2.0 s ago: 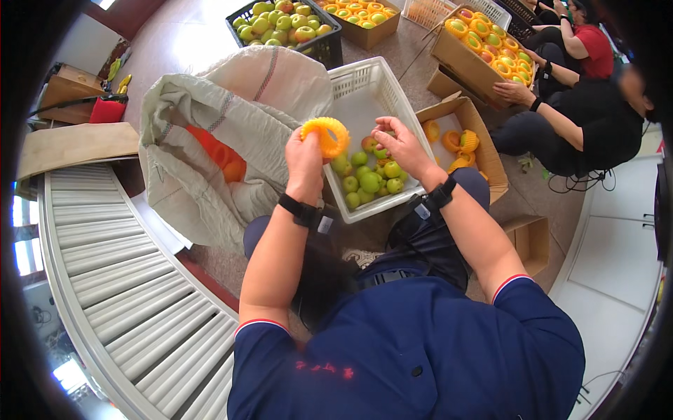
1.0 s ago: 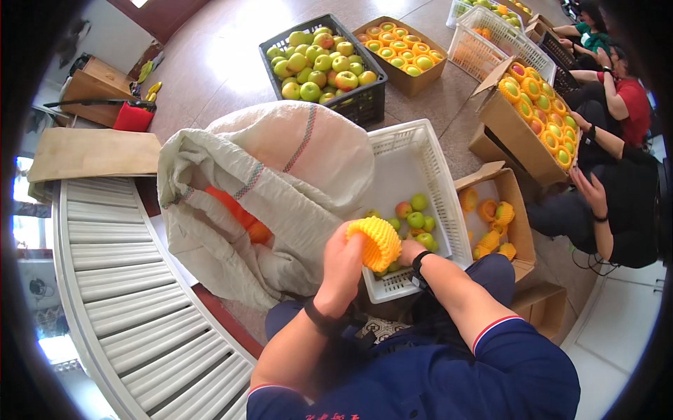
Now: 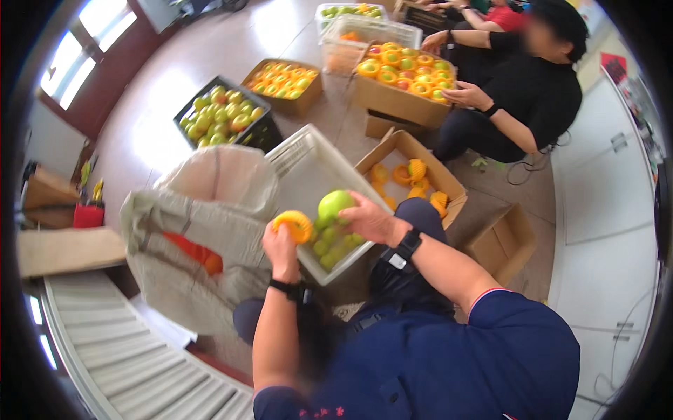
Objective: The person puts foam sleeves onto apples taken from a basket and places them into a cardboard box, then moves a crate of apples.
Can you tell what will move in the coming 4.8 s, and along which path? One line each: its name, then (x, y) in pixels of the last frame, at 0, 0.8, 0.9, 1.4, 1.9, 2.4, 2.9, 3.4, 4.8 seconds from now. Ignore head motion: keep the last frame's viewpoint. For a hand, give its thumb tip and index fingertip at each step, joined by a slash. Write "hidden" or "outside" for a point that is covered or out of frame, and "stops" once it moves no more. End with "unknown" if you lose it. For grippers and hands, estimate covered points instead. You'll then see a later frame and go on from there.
yellow foam sleeve: (292, 226) (323, 210) (319, 209) (318, 211) (323, 209) (331, 230) (334, 213) (339, 210) (422, 203)
green apple: (336, 207) (338, 212) (335, 216) (335, 220) (341, 215) (332, 221) (336, 221) (351, 216) (422, 202)
left hand: (285, 223)/(291, 218) (317, 222)/(314, 216) (313, 220)/(310, 215) (316, 217)/(315, 203) (320, 213)/(321, 203) (329, 220)/(332, 205) (343, 227)/(321, 205) (338, 221)/(331, 202) (288, 281)/(285, 268)
right hand: (344, 213)/(333, 200) (336, 231)/(336, 199) (337, 233)/(335, 200) (337, 238)/(331, 207) (337, 233)/(335, 200) (350, 213)/(343, 205) (360, 218)/(360, 212) (348, 233)/(351, 196) (419, 216)/(422, 195)

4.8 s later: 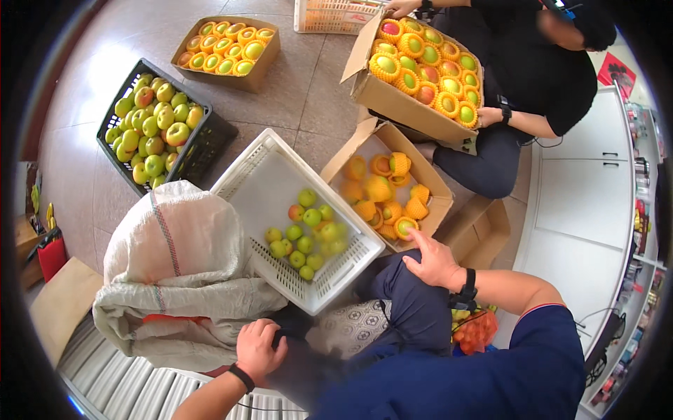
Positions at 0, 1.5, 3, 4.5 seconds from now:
large cardboard box of sleeved red and green apples: (419, 78) (419, 78) (329, 63) (253, 59)
black crate of apples: (160, 127) (160, 127) (166, 134) (167, 139)
left hand: (284, 341)/(278, 331) outside (135, 189)/(146, 202) (137, 194)/(148, 206)
right hand: (406, 259)/(410, 231) (456, 302)/(456, 287) (311, 115)/(312, 115) (265, 87)/(287, 69)

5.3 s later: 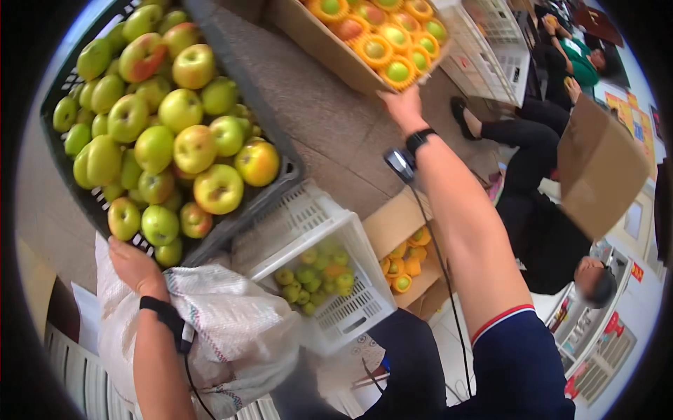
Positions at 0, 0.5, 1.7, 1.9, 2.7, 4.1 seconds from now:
large cardboard box of sleeved red and green apples: (368, 37) outside stops
black crate of apples: (166, 131) (168, 126) (168, 154) (170, 143) (168, 136) (162, 137)
left hand: (116, 232)/(126, 232) (111, 234)/(121, 234) (116, 228)/(127, 236) (115, 228)/(127, 234) (123, 222)/(139, 233) (137, 243)/(149, 254)
right hand: (382, 93)/(394, 82) (343, 139)/(356, 131) (329, 180)/(341, 158) (347, 228)/(365, 207) (297, 109)/(297, 119) (243, 86)/(263, 91)

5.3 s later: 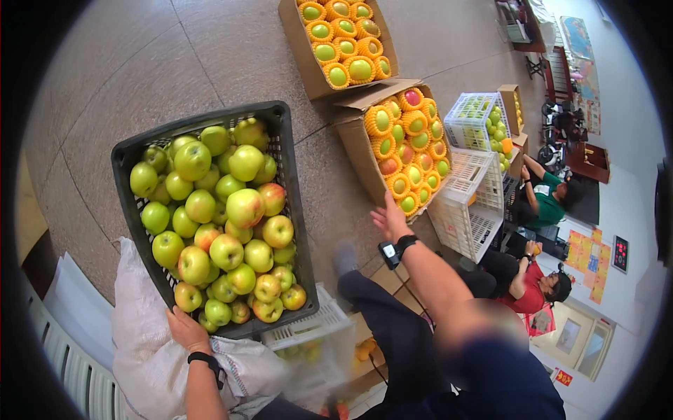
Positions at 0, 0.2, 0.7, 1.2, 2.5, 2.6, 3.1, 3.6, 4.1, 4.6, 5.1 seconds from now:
large cardboard box of sleeved red and green apples: (400, 147) (404, 140) (428, 106) stops
small cardboard box of sleeved green apples: (341, 42) (341, 42) (341, 42) (322, 92) (377, 243) (401, 247) (402, 338) stops
black crate of apples: (219, 220) (216, 222) (214, 225) (215, 228) (223, 239) (228, 229) (225, 223) stops
left hand: (175, 306)/(171, 306) (171, 312)/(168, 310) (172, 315)/(171, 314) (172, 309)/(174, 310) (171, 300)/(172, 303) (170, 292)/(171, 295) (184, 319)/(170, 308) outside outside unknown
right hand: (387, 192)/(381, 202) (410, 176)/(402, 186) (354, 112)/(357, 104) (319, 149)/(322, 147) (344, 260)/(349, 253) (371, 277)/(373, 272) (405, 351)/(403, 348) (405, 366)/(401, 359) (429, 392)/(427, 382) outside outside

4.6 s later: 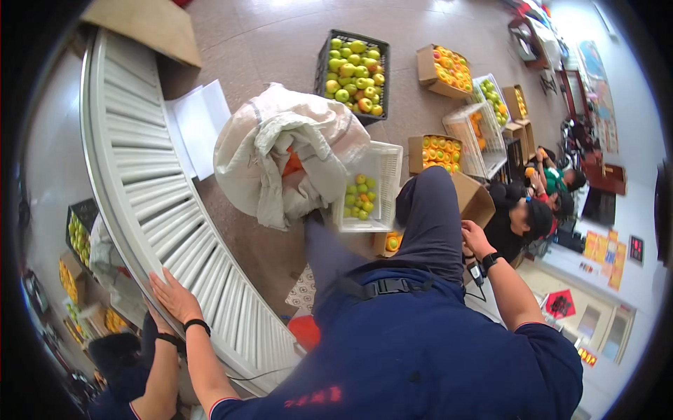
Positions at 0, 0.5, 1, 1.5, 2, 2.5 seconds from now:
left hand: (172, 284)/(162, 267) (170, 287)/(160, 268) (165, 288)/(154, 267) (279, 247)/(268, 228) (365, 222)/(358, 221) (338, 266)/(336, 258)
right hand: (461, 229)/(460, 224) (431, 275)/(430, 270) (423, 268)/(421, 264) (412, 264)/(408, 260) (398, 276)/(394, 278) (410, 258)/(408, 258)

